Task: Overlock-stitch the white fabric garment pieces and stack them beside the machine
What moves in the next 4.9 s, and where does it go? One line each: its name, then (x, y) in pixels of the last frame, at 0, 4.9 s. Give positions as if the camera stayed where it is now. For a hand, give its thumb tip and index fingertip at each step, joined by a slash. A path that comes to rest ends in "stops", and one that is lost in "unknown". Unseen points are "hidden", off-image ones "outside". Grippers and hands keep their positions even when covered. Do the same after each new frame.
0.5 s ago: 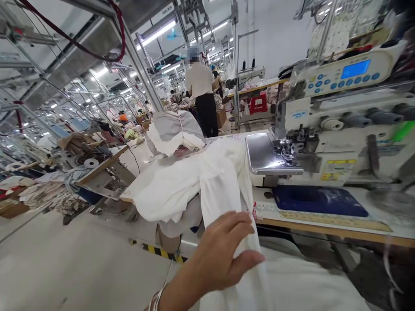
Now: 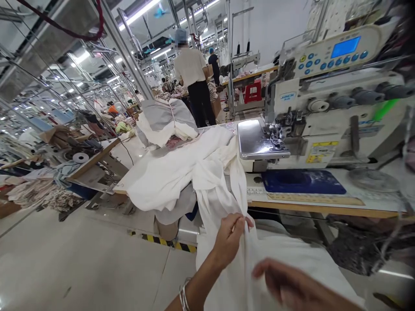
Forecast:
white fabric panel: (227, 220) (296, 248)
left hand: (244, 215)/(253, 227) (157, 228)/(171, 213)

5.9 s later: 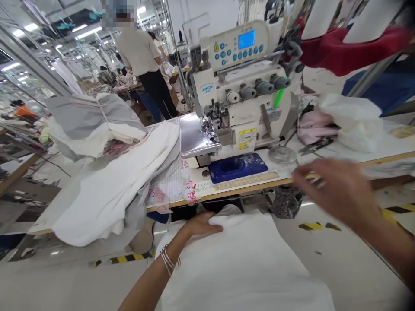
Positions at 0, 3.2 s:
white fabric panel: (240, 266) (199, 273)
stack of white fabric panels: (240, 272) (179, 299)
right hand: (283, 177)/(288, 177) (190, 279)/(179, 262)

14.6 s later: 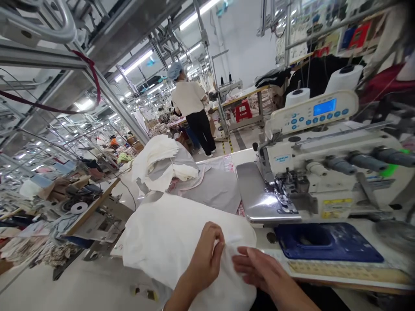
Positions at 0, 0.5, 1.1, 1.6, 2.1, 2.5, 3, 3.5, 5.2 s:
white sleeve piece: (201, 242) (195, 252) (228, 235) (234, 230) (247, 233) (245, 235) (245, 233) (248, 233) (249, 197)
left hand: (219, 242)/(223, 248) (170, 248)/(182, 238) (195, 205)/(203, 193) (275, 215)/(274, 201) (272, 216)/(273, 202) (265, 212)/(267, 200) (262, 206)/(265, 194) (240, 232)/(242, 234) (271, 204)/(269, 190)

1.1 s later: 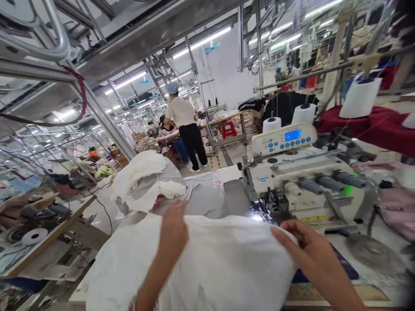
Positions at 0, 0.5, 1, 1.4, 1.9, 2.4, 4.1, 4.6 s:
white sleeve piece: (217, 259) (224, 253) (237, 256) (235, 257) (235, 255) (238, 255) (238, 214) (230, 213)
left hand: (183, 226)/(192, 211) (263, 234)/(261, 218) (260, 236)/(260, 220) (253, 231)/(254, 218) (250, 225)/(252, 211) (230, 254)/(232, 257) (259, 221)/(256, 208) (225, 207)/(216, 199)
right hand: (274, 228)/(280, 232) (265, 272)/(257, 265) (282, 275)/(272, 271) (280, 264)/(279, 267) (282, 264)/(279, 271) (279, 272)/(282, 285) unknown

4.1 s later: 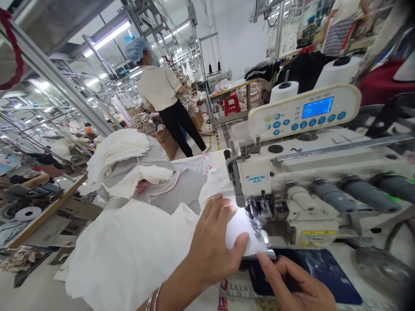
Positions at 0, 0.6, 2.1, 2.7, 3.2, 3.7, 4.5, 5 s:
white sleeve piece: (217, 220) (209, 216) (205, 196) stops
white sleeve piece: hidden hidden outside (193, 289) (198, 286) (197, 279) (212, 269) (215, 262)
left hand: (242, 234)/(241, 215) (205, 207)/(196, 196) outside/(235, 267) (236, 251)/(252, 244) (240, 256)/(257, 239) (250, 262)/(263, 245) (194, 254)/(196, 258) (193, 231)/(190, 249)

